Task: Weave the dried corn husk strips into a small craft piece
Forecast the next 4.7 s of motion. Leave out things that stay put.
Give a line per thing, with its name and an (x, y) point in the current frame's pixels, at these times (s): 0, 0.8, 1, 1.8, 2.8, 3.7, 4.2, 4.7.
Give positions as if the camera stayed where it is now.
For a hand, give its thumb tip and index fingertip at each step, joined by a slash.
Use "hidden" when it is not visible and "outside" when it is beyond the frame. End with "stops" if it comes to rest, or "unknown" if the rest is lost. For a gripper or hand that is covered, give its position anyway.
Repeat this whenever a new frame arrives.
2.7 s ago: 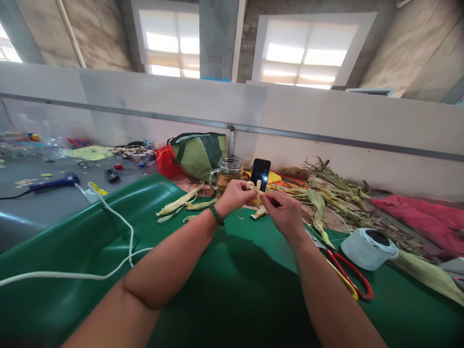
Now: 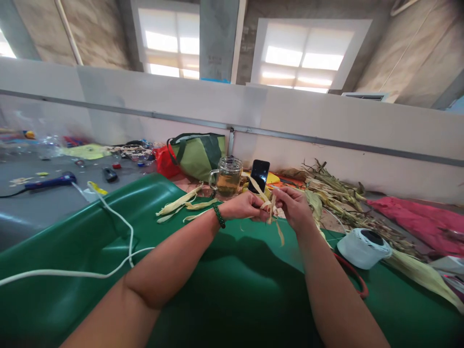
woven corn husk strips: (270, 203) (266, 198) (266, 199) (256, 193) (261, 190) (263, 193) (257, 198) (265, 195)
left hand: (274, 221)/(267, 221) (271, 204)/(264, 206) (271, 207)/(265, 206) (260, 184)/(254, 189) (262, 190)/(258, 191) (267, 194)/(264, 198) (262, 208)/(252, 213) (268, 210)/(261, 215)
right hand: (274, 189)/(275, 195) (269, 193)/(269, 196) (281, 184)/(283, 191) (258, 201)/(262, 213) (271, 187)/(267, 200) (263, 192)/(264, 203) (256, 199)/(256, 200) (265, 196)/(266, 202)

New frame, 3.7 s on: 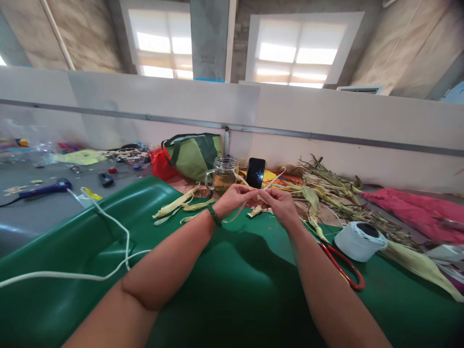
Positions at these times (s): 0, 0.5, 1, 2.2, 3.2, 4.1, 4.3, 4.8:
woven corn husk strips: (258, 191) (253, 196) (260, 193) (265, 200) (258, 198) (256, 195) (255, 198) (249, 188)
left hand: (262, 192)/(260, 196) (258, 206)/(249, 211) (263, 207)/(257, 213) (266, 212)/(258, 219) (263, 213)/(261, 214) (263, 201)/(255, 205) (266, 206)/(256, 209) (257, 189)/(252, 188)
right hand: (258, 190)/(260, 201) (252, 198)/(252, 198) (260, 194)/(262, 200) (271, 182)/(274, 190) (255, 198)/(258, 204) (259, 193)/(267, 205) (257, 194)/(266, 207) (248, 197)/(250, 208)

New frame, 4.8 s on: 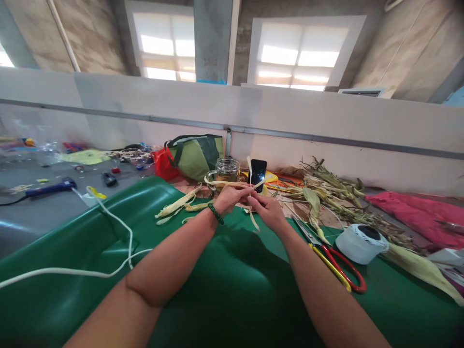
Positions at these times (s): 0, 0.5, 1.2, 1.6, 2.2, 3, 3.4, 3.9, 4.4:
woven corn husk strips: (251, 189) (247, 190) (257, 192) (256, 193) (262, 188) (260, 192) (265, 197) (264, 196) (258, 192)
left hand: (258, 190)/(254, 190) (255, 181)/(251, 189) (259, 193)/(255, 195) (258, 201)/(257, 199) (261, 184)/(255, 190) (264, 188)/(261, 199) (270, 203)/(264, 204) (268, 197)/(261, 202) (264, 192)/(261, 196)
right hand: (250, 198)/(252, 209) (245, 199)/(248, 214) (261, 186)/(261, 204) (257, 194)/(262, 202) (264, 187)/(263, 195) (259, 190)/(259, 197) (267, 187)/(270, 201) (269, 187)/(269, 202) (264, 188)/(262, 206)

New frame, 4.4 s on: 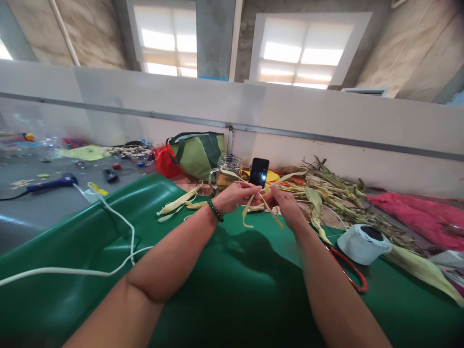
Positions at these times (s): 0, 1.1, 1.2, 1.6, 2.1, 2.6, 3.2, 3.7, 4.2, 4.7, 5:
woven corn husk strips: (261, 190) (258, 196) (262, 198) (259, 199) (260, 200) (266, 183) (261, 188) (262, 187) (263, 189) (268, 195) (267, 197)
left hand: (267, 190)/(263, 194) (258, 206)/(254, 209) (262, 209)/(258, 214) (267, 211)/(263, 213) (268, 205)/(261, 207) (261, 185)/(258, 196) (260, 188)/(264, 183) (265, 190)/(265, 192) (264, 194)/(262, 200) (265, 201)/(259, 211) (270, 194)/(260, 207)
right hand: (267, 186)/(264, 205) (256, 197)/(256, 196) (259, 195)/(259, 204) (264, 190)/(260, 193) (263, 201)/(267, 209) (272, 183)/(272, 190) (258, 192)/(259, 204) (267, 189)/(266, 193) (267, 187)/(266, 195) (269, 190)/(275, 203) (269, 189)/(271, 199)

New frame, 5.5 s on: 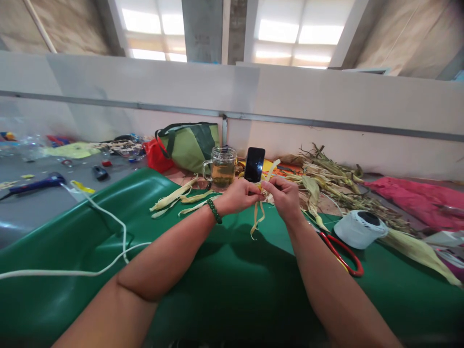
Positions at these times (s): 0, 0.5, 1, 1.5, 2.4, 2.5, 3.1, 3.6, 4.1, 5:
woven corn husk strips: (260, 191) (259, 189) (257, 185) (256, 186) (253, 187) (258, 184) (248, 178) (251, 179) (247, 178) (256, 182)
left hand: (268, 199)/(255, 205) (264, 196)/(256, 203) (262, 183)/(257, 190) (257, 185)/(251, 192) (255, 189)/(254, 194) (260, 187)/(258, 192) (256, 179)/(252, 185) (255, 176)/(255, 185) (254, 178)/(248, 182) (260, 182)/(259, 188)
right hand: (262, 181)/(268, 192) (259, 183)/(262, 192) (257, 187)/(257, 188) (262, 186)/(262, 188) (260, 186)/(266, 193) (268, 179)/(276, 188) (252, 185)/(254, 194) (267, 176)/(266, 187) (259, 181)/(262, 194) (257, 188)/(255, 191)

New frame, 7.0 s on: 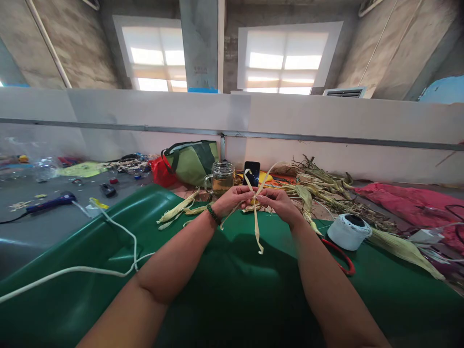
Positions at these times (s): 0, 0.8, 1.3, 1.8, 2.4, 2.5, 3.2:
left hand: (258, 193)/(259, 193) (260, 196)/(257, 189) (258, 191)/(255, 191) (260, 194)/(257, 178) (255, 194)/(253, 195) (254, 196)/(253, 196) (262, 196)/(265, 188)
right hand: (256, 197)/(258, 203) (258, 190)/(260, 194) (255, 193)/(253, 195) (256, 191)/(255, 195) (256, 191)/(257, 197) (255, 193)/(256, 199) (257, 192)/(258, 192)

